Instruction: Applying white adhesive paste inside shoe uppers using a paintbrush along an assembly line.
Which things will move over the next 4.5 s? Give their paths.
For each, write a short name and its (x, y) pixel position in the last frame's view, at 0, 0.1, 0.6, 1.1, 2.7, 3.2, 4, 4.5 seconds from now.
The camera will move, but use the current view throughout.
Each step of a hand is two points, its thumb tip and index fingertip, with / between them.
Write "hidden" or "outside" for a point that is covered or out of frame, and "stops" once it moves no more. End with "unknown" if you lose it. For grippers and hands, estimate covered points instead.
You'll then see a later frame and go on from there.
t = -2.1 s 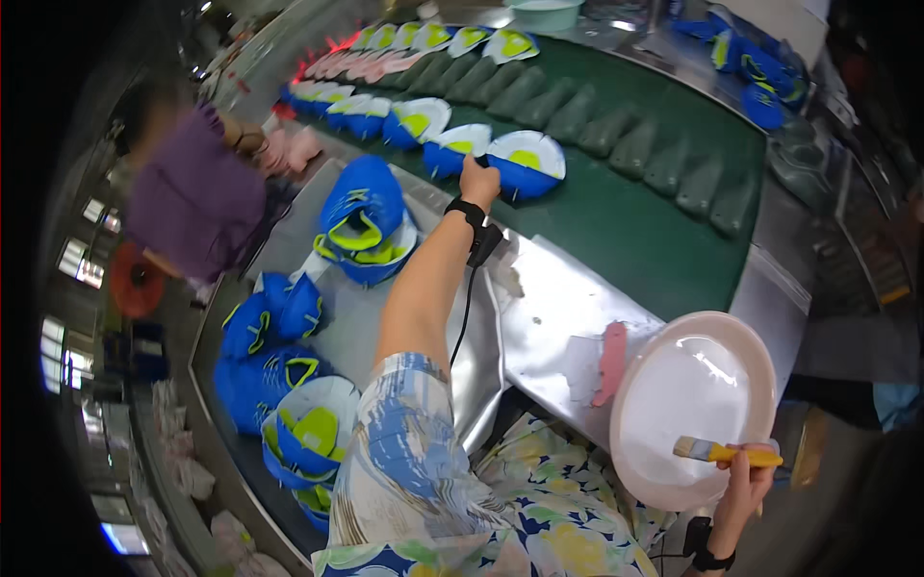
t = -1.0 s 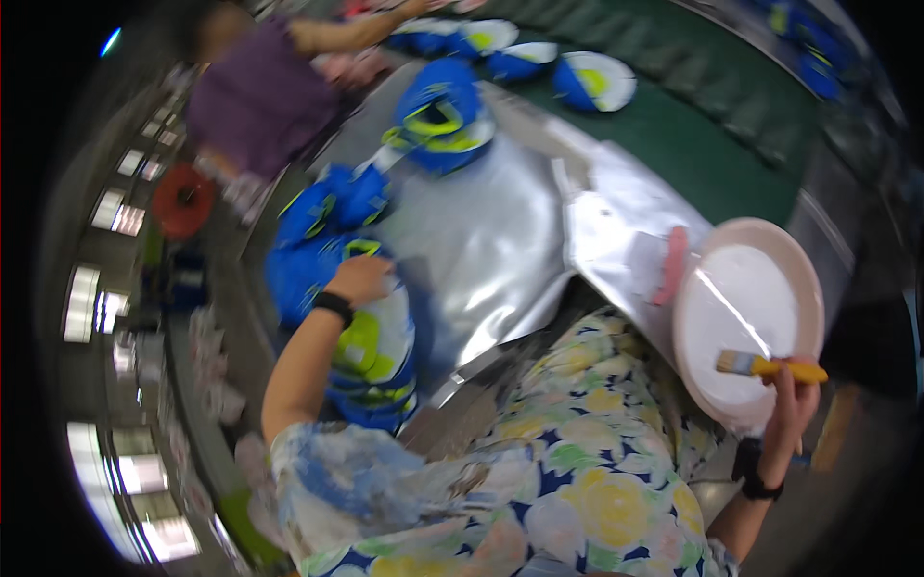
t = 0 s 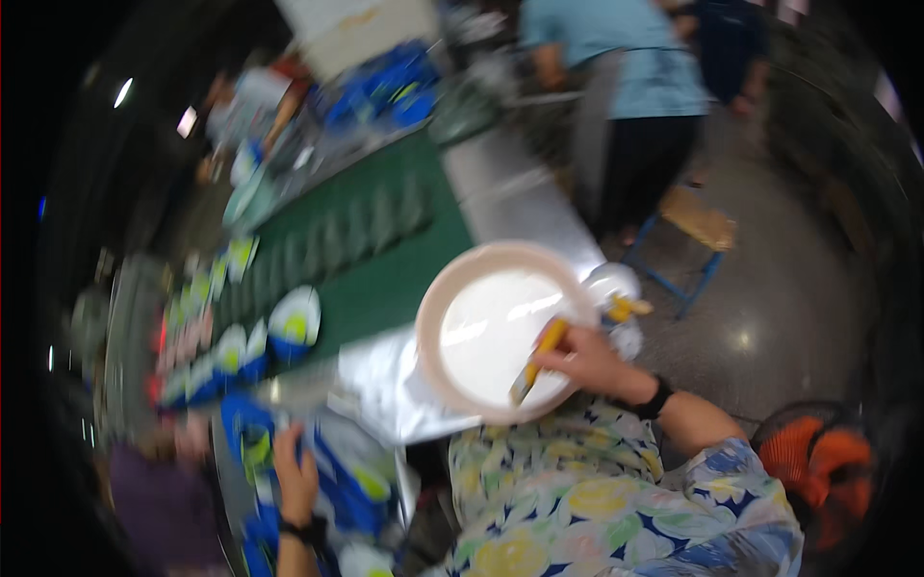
yellow-handled paintbrush: (539, 359) (555, 350) (529, 347) (503, 327) (501, 313) (498, 353) (509, 285) (513, 285)
blue shoe upper with lime lining: (351, 476) (333, 466) (368, 469) (355, 453) (306, 408) (340, 412) (425, 342) (418, 309)
left hand: (305, 451)/(303, 427) (295, 460)/(293, 436) (360, 519)/(372, 486) (313, 488)/(305, 467) (284, 431)/(286, 412) (308, 397)/(304, 375) (370, 333)/(364, 310) (361, 325)/(338, 310)
right hand: (541, 357)/(542, 347) (558, 349)/(559, 341) (523, 342)/(524, 333) (486, 326)/(496, 312) (493, 325)/(492, 312) (506, 367)/(502, 354) (501, 286)/(514, 273) (502, 287)/(519, 275)

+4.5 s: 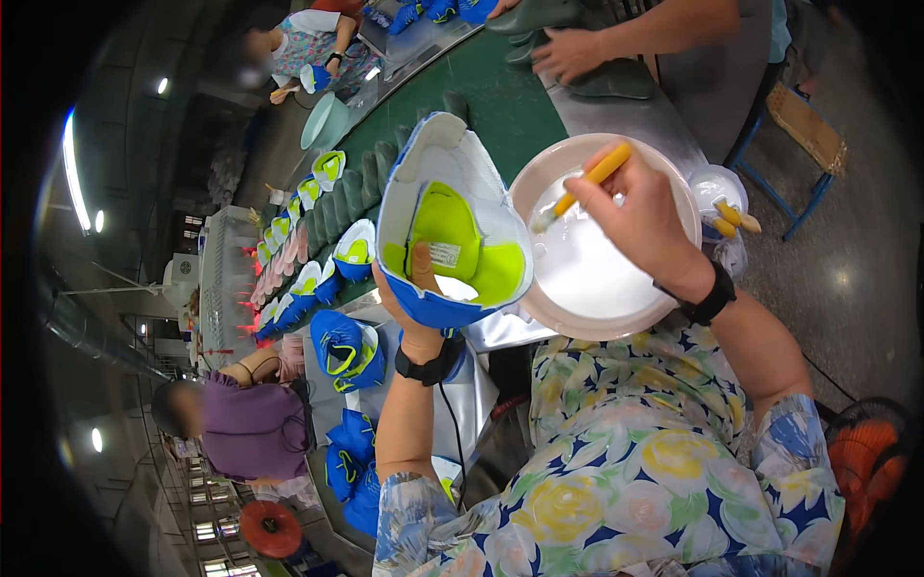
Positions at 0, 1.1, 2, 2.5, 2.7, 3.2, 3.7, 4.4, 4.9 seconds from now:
yellow-handled paintbrush: (580, 186) (567, 213) (535, 225) (539, 251) (558, 294) (546, 249) (579, 271) (606, 224) (618, 218)
blue shoe upper with lime lining: (452, 224) (440, 210) (516, 317) (502, 319) (491, 313) (503, 325) (477, 310) (385, 251) (351, 251)
left hand: (421, 242)/(397, 229) (409, 233)/(379, 222) (510, 295)/(516, 268) (479, 280)/(487, 261) (463, 280)/(471, 260) (488, 291)/(497, 271) (444, 279)/(455, 263) (377, 259)/(374, 253) (404, 298)/(403, 271)
right hand: (567, 189)/(588, 175) (563, 203)/(576, 194) (534, 233)/(540, 212) (549, 263)/(539, 248) (572, 297)/(554, 296) (546, 257)/(547, 235) (576, 286)/(559, 268) (616, 222)/(614, 203) (623, 217)/(621, 206)

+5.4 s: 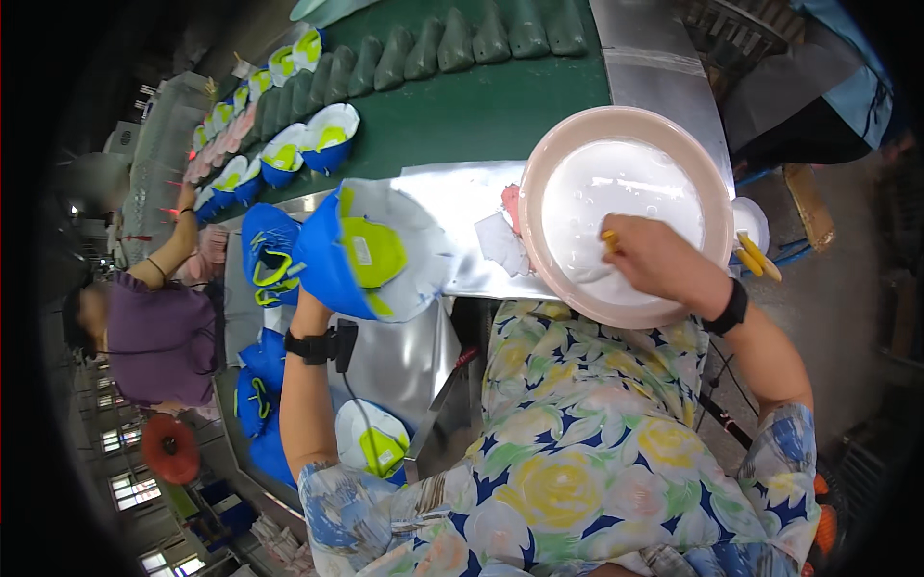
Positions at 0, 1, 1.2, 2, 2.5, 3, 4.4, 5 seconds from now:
yellow-handled paintbrush: (609, 241) (667, 181) (649, 196) (628, 210) (640, 186) (636, 253) (653, 202) (684, 198)
blue shoe upper with lime lining: (371, 250) (503, 167) (497, 148) (551, 287) (557, 260) (525, 256) (319, 140) (319, 140)
left hand: (346, 237)/(354, 213) (416, 162)/(410, 119) (433, 143)/(429, 107) (527, 216)/(553, 201) (478, 204)/(515, 176) (448, 204)/(484, 169) (338, 203)/(343, 197) (290, 183)/(304, 186)
right hand: (607, 255)/(609, 239) (668, 176)/(674, 173) (653, 187)/(658, 187) (617, 235)/(634, 208) (639, 191)/(646, 174) (640, 265)/(630, 251) (665, 196)/(669, 183) (696, 192)/(701, 186)

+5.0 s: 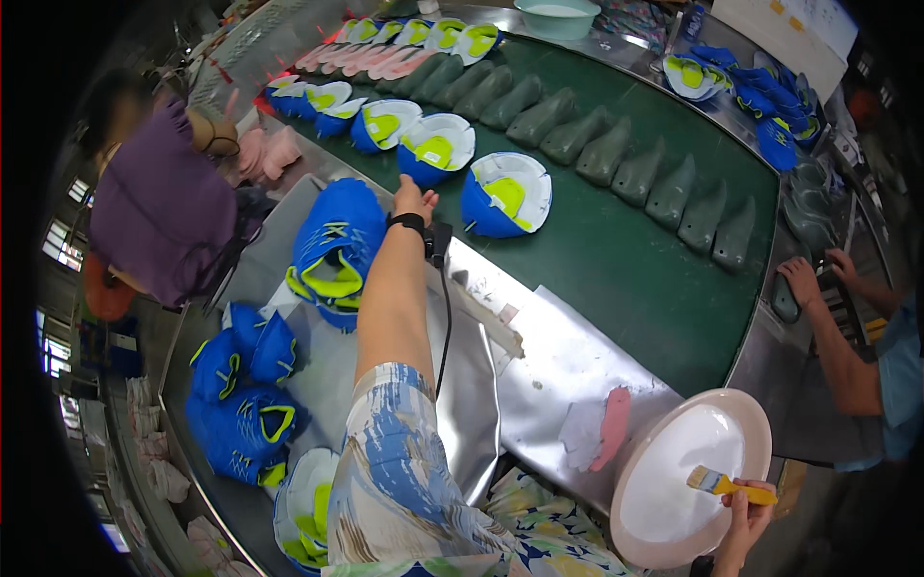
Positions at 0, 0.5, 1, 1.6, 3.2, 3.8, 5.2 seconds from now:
yellow-handled paintbrush: (731, 488) (731, 477) (736, 486) (727, 500) (758, 506) (727, 496) (722, 511)
blue shoe upper with lime lining: hidden hidden hidden hidden (666, 528) (687, 432) (661, 551)
left hand: (403, 168)/(412, 180) (403, 160)/(404, 167) (531, 240)/(516, 225) (258, 378)/(233, 343) (672, 431)/(681, 398) (648, 379)/(661, 323) (640, 450)/(662, 431)
right hand: (742, 491)/(747, 486) (744, 479)/(751, 471) (744, 493)/(748, 487) (742, 506)/(746, 493) (752, 515)/(766, 500) (736, 500)/(735, 486) (721, 513)/(732, 502)

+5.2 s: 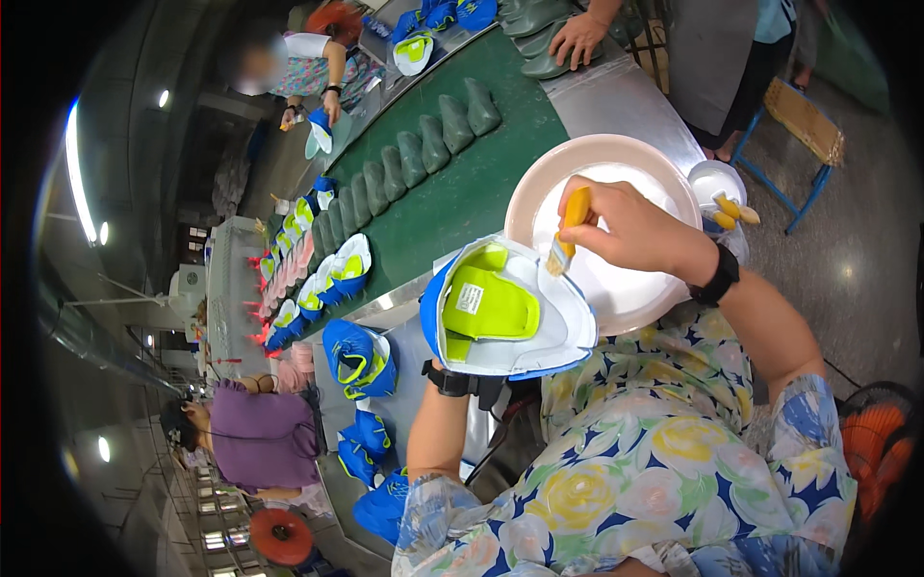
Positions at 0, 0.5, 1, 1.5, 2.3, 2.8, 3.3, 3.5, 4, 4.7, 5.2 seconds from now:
yellow-handled paintbrush: (569, 229) (557, 236) (585, 202) (623, 224) (613, 241) (616, 239) (636, 233) (620, 241) (654, 247) (667, 236) (637, 246)
blue shoe upper with lime lining: (507, 307) (494, 297) (410, 249) (334, 274) stops
blue shoe upper with lime lining: (351, 353) (351, 353) (351, 353) (351, 353) (377, 249) (368, 255) stops
blue shoe upper with lime lining: (367, 363) (367, 363) (367, 363) (367, 363) (367, 363) (367, 363) (367, 363) (368, 350) (352, 350) (402, 233) (402, 233)
blue shoe upper with lime lining: hidden hidden hidden hidden (338, 382) (338, 382) (338, 382) (338, 382) (338, 382) (338, 382) (354, 372)
left hand: (449, 275)/(481, 249) (436, 264)/(469, 241) (410, 279)/(408, 268) (351, 292)/(338, 278) (371, 262)/(374, 256) (393, 261)/(386, 261) (362, 387)/(344, 398) (372, 388)/(370, 398) (364, 359)/(361, 360) (405, 250)/(389, 253) (377, 388)/(369, 385)
right hand: (565, 232)/(570, 215) (564, 259)/(553, 245) (585, 195)/(590, 185) (629, 212)/(630, 201) (617, 231)/(620, 219) (620, 228)/(623, 216) (638, 224)/(640, 212) (623, 236)/(620, 223) (664, 236)/(665, 223) (675, 220)/(678, 211) (642, 233)/(644, 220)

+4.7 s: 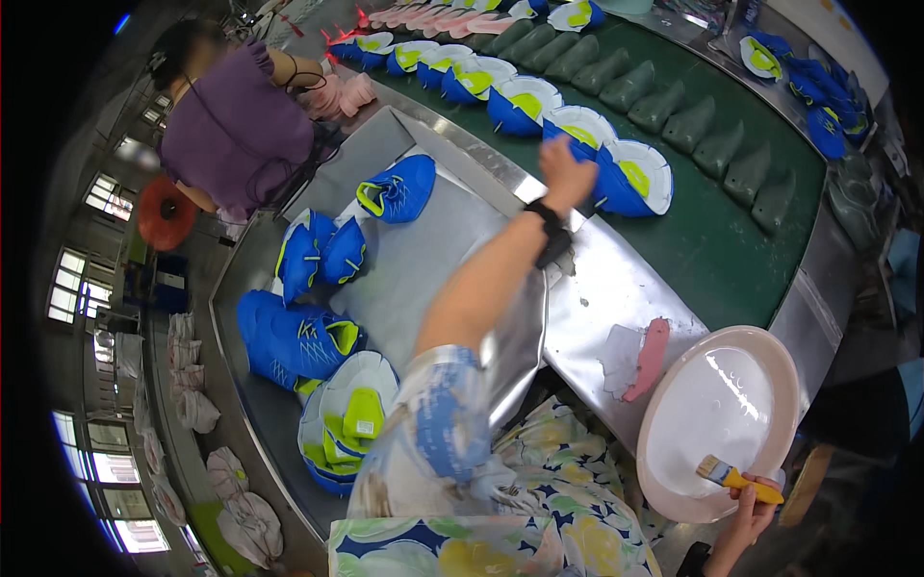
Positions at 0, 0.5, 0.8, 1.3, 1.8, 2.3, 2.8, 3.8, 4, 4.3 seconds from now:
yellow-handled paintbrush: (738, 480) (730, 469) (725, 481) (728, 467) (695, 431) (729, 418) (747, 445) (774, 446) (763, 447) (760, 466)
blue shoe upper with lime lining: (397, 189) (419, 204) (492, 310) (545, 334) (637, 432) (634, 407) (679, 431) (789, 458) (800, 436) (780, 401)
left hand: (591, 168)/(572, 146) (401, 218)/(396, 203) (472, 298)/(492, 281) (489, 273)/(507, 244) (551, 330)/(575, 292) (543, 274)/(549, 249) (620, 291)/(640, 259) (766, 340)/(781, 277) (727, 325)/(753, 276) (685, 295)/(711, 263)
right hand: (753, 487)/(757, 481) (743, 475)/(751, 467) (738, 486)/(748, 477) (720, 469)/(733, 454) (619, 407)/(607, 365) (722, 415)/(733, 408) (737, 445)/(751, 436) (787, 448)/(777, 439) (781, 450)/(768, 439) (768, 467)/(768, 457)

